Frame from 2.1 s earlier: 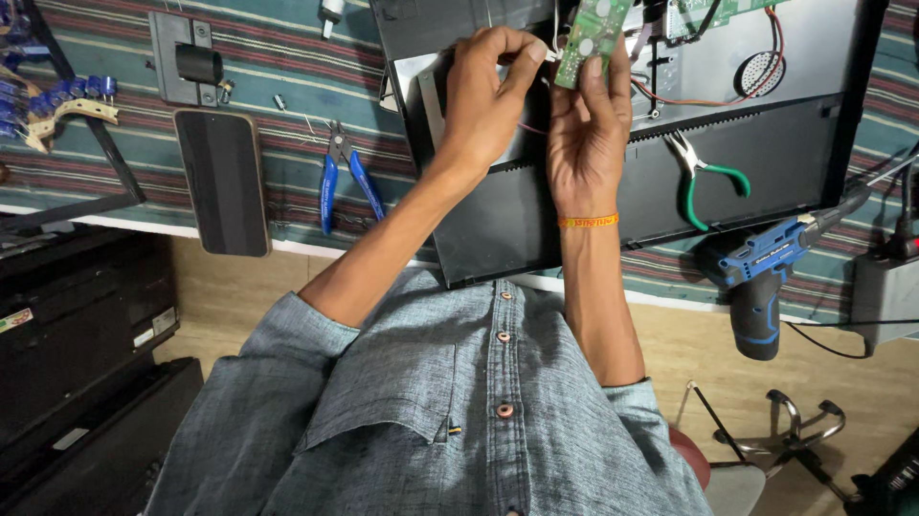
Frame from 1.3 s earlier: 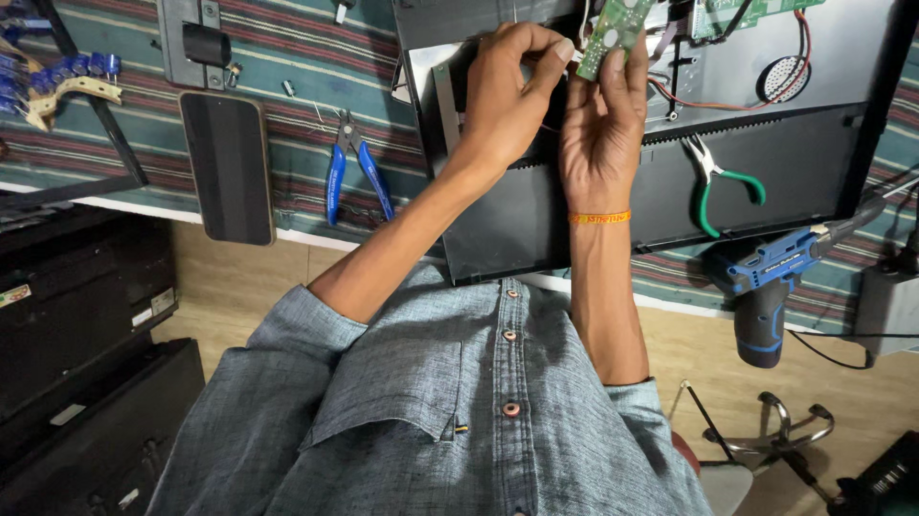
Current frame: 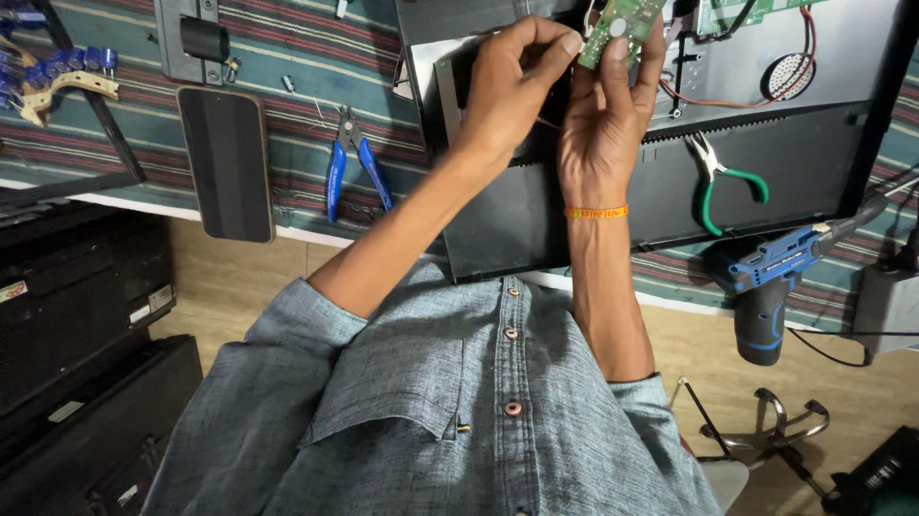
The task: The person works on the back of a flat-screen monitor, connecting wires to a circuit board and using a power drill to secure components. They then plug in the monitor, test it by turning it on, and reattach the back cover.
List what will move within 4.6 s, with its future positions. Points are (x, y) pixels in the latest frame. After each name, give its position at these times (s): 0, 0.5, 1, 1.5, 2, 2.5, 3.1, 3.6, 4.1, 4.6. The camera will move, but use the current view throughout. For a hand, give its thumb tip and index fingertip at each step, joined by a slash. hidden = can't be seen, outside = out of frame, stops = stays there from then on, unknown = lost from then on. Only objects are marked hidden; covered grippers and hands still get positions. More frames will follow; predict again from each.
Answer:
green circuit board: (619, 27) (637, 57) (793, 36) (839, 56) (848, 55) outside outside outside outside outside
thin white wire with connector: hidden hidden (659, 30) (743, 80) (740, 76) outside outside outside outside (890, 15)
left hand: (577, 42)/(576, 47) (598, 77)/(590, 82) (701, 27)/(689, 32) (812, 96)/(818, 76) (812, 73)/(793, 74) outside outside outside outside outside
right hand: (620, 53)/(649, 11) (634, 86)/(666, 48) (796, 62)/(829, 20) (845, 86)/(870, 41) (848, 81)/(875, 38) outside outside outside outside outside

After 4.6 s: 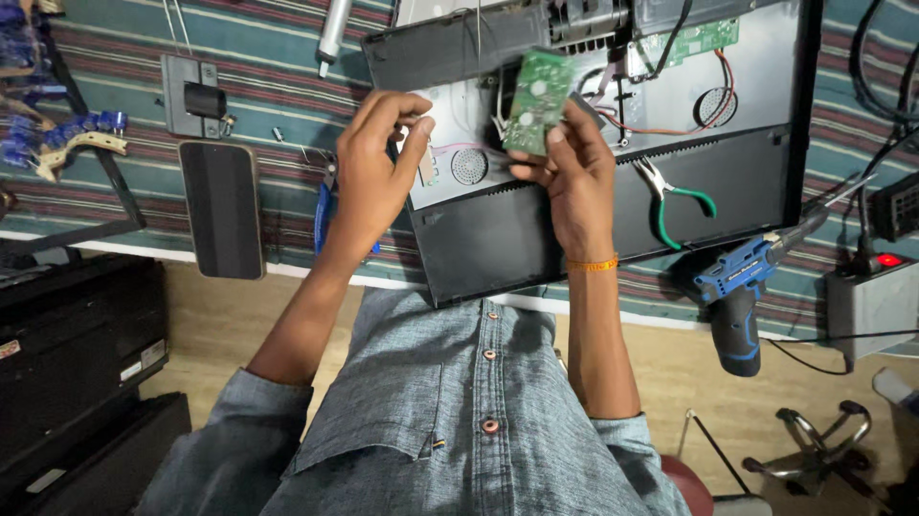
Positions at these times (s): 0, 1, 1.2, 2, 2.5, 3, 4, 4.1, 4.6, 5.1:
green circuit board: (537, 102) (527, 125) (493, 122) (504, 12) outside outside outside outside (532, 6) (549, 5)
black monitor back cover: (592, 140) (592, 140) (592, 140) (569, 97) (578, 66) (600, 64) (610, 66) stops
thin white wire with connector: (498, 107) (498, 107) (498, 107) (498, 107) (498, 107) (498, 107) outside outside (452, 59) (469, 11)
left hand: (430, 120)/(426, 105) (419, 127)/(426, 82) (424, 93)/(467, 54) (351, 11)/outside outside outside outside outside (420, 54)/(408, 45) (448, 6)/outside
right hand: (553, 130)/(555, 98) (553, 155)/(553, 101) (522, 149)/(513, 80) (468, 43)/outside (475, 26)/outside (479, 16)/outside (470, 38)/outside (466, 41)/outside (520, 72)/outside (526, 66)/outside

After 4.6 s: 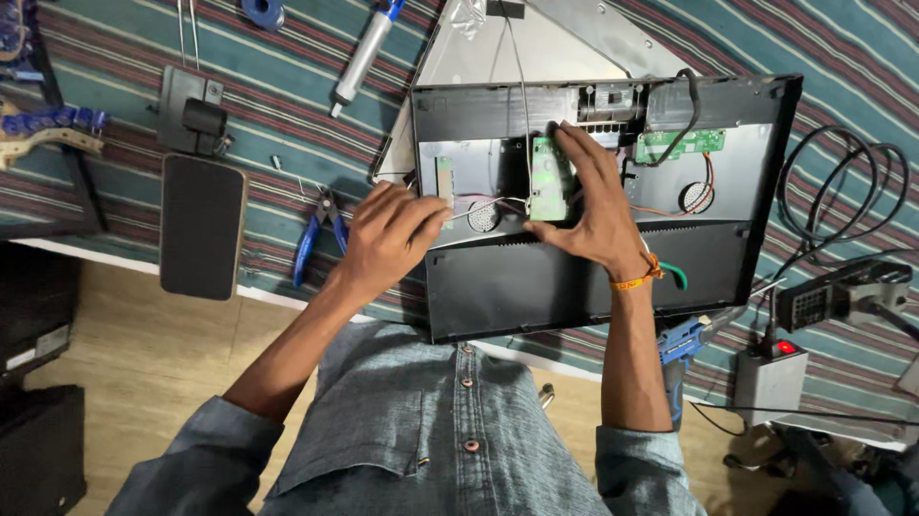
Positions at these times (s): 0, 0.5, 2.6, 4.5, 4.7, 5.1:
green circuit board: (551, 178) (561, 171) hidden hidden hidden (565, 333)
thin white wire with connector: (471, 209) (494, 178) stops
left hand: (445, 210)/(436, 206) (477, 170)/(467, 146) unknown

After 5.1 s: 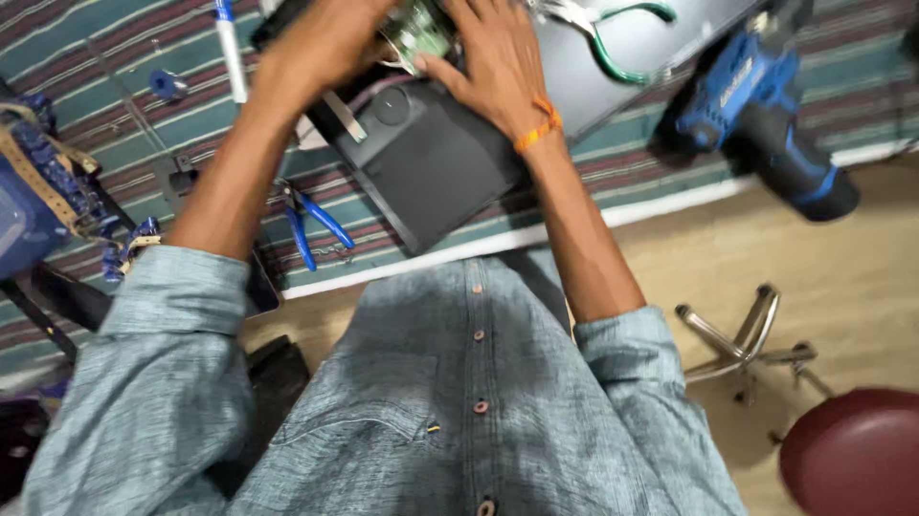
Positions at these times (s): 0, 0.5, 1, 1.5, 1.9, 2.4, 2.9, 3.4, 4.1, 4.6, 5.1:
green circuit board: (418, 34) outside outside outside outside stops
blue and black cordless drill: (750, 103) (750, 103) (750, 103) (750, 103) (750, 103) (750, 103) (750, 103) (750, 103) (713, 56) (739, 81) (746, 139)
right hand: (424, 63)/(444, 4) outside outside outside outside outside outside outside (634, 88)/outside (598, 129)/(657, 75) (501, 142)/(530, 104)

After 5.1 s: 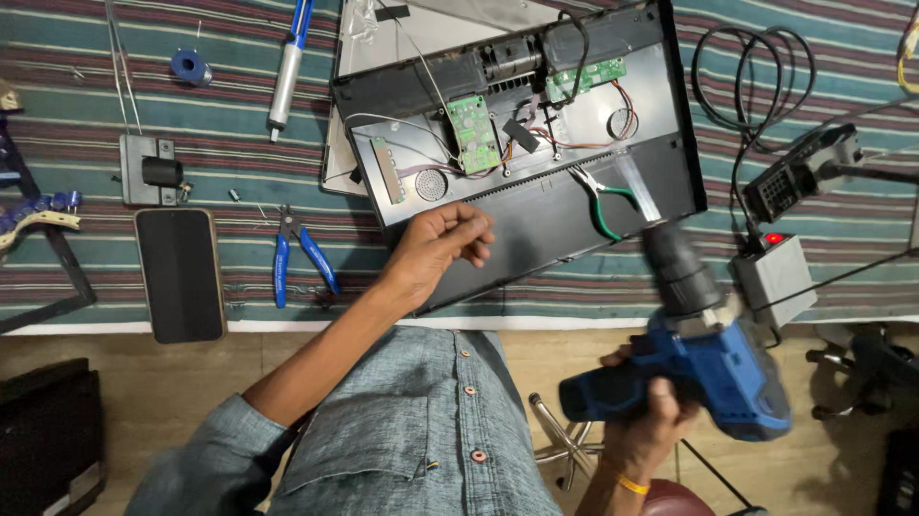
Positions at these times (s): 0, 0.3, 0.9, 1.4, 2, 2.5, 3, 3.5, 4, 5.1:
blue and black cordless drill: (704, 358) (641, 325) (619, 309) (618, 288) (631, 206) (610, 182) (588, 99) (560, 90) (540, 144) (570, 186)
left hand: (474, 221)/(484, 227) (433, 172)/(452, 177) (432, 161)/(448, 174) (467, 141)/(467, 138) (476, 126)/(475, 97) (449, 135)/(462, 102) (427, 136)/(439, 102) (419, 144)/(434, 111) (430, 143)/(426, 116) (369, 107)/(383, 125)
right hand: (656, 378)/(662, 343) (602, 360)/(616, 314) (586, 344)/(606, 313) (566, 302)/(596, 268) (588, 232)/(626, 180) (572, 210)/(603, 154) (568, 150)/(566, 94) (536, 140)/(533, 60) (563, 169)/(521, 83) (537, 226)/(558, 153)

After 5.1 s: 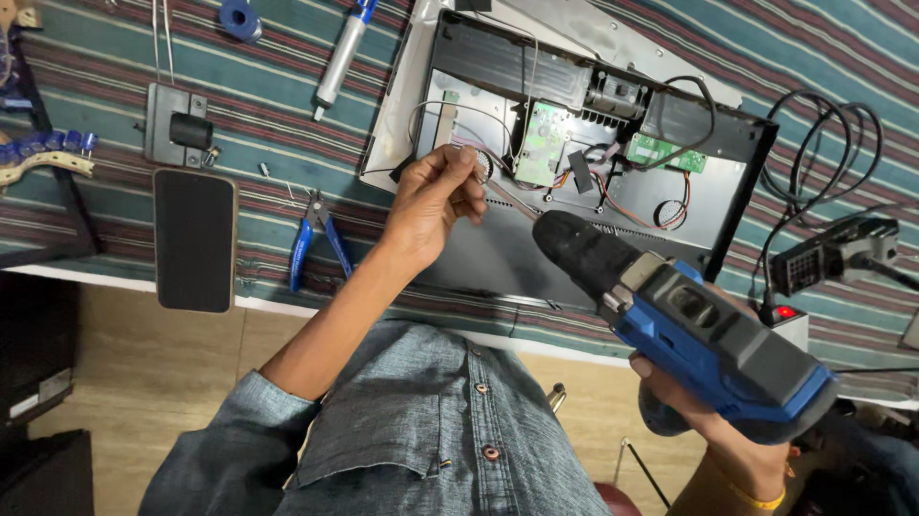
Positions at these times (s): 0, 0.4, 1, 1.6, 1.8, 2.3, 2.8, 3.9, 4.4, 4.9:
blue and black cordless drill: (696, 333) (699, 355) (690, 364) (643, 309) (659, 284) (703, 199) (723, 100) (681, 163) (635, 240) (649, 287)
left hand: (461, 152)/(471, 173) (472, 171)/(486, 181) (486, 174)/(488, 192) (589, 250)/(609, 232) (591, 206)/(612, 195) (563, 123)/(570, 105) (556, 124)/(567, 108) (137, 42)/(131, 37) outside (314, 39)/(309, 35)
right hand: (645, 368)/(692, 290) (643, 383)/(697, 312) (645, 378)/(693, 323) (586, 321)/(606, 291) (601, 302)/(631, 273) (649, 241)/(690, 196) (681, 156)/(708, 88) (639, 196)/(666, 134) (604, 237)/(643, 171) (599, 323)/(640, 256)

